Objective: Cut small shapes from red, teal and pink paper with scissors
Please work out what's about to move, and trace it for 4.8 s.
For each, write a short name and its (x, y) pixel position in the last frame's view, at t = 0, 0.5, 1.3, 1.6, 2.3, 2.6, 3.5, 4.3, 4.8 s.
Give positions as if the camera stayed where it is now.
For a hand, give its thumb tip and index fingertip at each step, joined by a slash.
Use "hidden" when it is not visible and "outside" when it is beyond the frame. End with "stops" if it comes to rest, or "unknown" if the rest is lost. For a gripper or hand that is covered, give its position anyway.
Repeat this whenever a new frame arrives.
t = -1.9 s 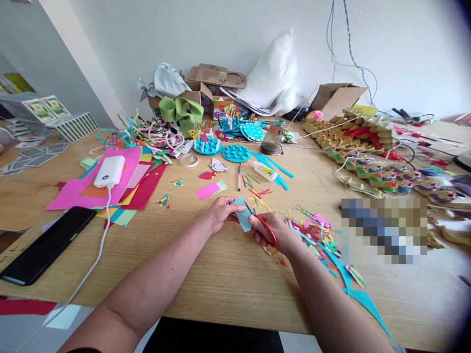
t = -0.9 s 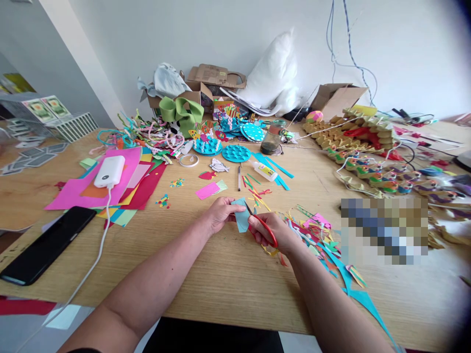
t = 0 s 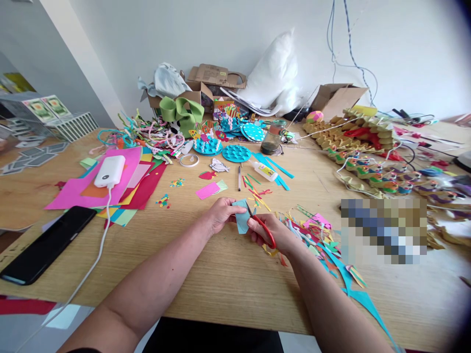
small light teal paper piece: (241, 216) (243, 215) (239, 208) stops

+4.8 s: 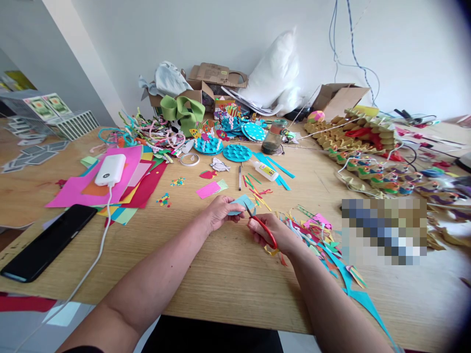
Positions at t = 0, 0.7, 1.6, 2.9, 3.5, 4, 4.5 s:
small light teal paper piece: (241, 205) (241, 205) (242, 204) (246, 212) stops
right hand: (243, 224)/(255, 234) (243, 223)/(253, 235) (243, 222)/(255, 234) (251, 214)/(253, 232) (251, 216)/(254, 236) (253, 215)/(256, 238) (256, 214)/(256, 238)

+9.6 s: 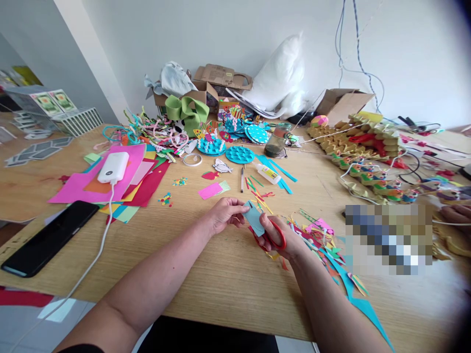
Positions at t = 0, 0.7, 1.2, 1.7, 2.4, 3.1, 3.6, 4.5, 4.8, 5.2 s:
small light teal paper piece: (254, 219) (253, 220) (252, 221) (251, 222) (249, 224) (249, 225) (247, 227) stops
right hand: (259, 213)/(259, 241) (258, 213)/(258, 240) (256, 213)/(258, 240) (253, 215)/(257, 238) (251, 218)/(257, 241) (250, 219)/(257, 238) (254, 224)/(256, 244) (250, 224)/(258, 238) stops

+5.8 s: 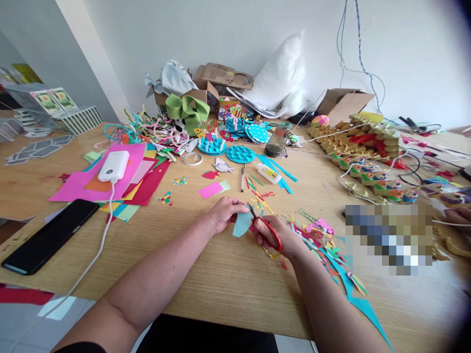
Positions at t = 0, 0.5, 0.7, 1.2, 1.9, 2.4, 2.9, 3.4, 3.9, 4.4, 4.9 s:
small light teal paper piece: (242, 224) (240, 223) (239, 223) (240, 223) (240, 223) (239, 221) (237, 221) (237, 219) stops

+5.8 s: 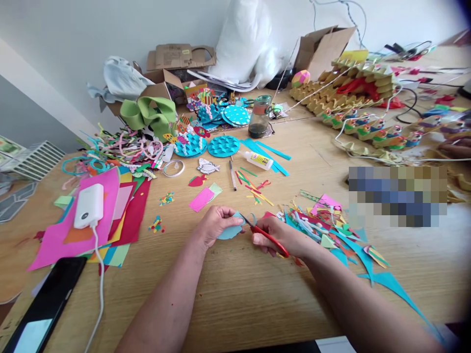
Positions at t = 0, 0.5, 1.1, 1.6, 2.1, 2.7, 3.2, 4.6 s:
red-handled scissors: (264, 234) (269, 221) (249, 222) (235, 218) (235, 216) (238, 215) stops
small light teal paper piece: (230, 230) (235, 206) (224, 204) (211, 200) stops
left hand: (247, 222)/(243, 222) (218, 193)/(241, 203) (241, 205)/(237, 209) (226, 200)/(222, 206) (226, 200)/(222, 205) (227, 200)/(223, 206) stops
right hand: (248, 243)/(263, 246) (253, 219)/(258, 233) (232, 220)/(242, 233) (217, 215)/(226, 228) (217, 214)/(225, 227) (223, 211)/(228, 229) (222, 211)/(229, 228) (221, 215)/(233, 227)

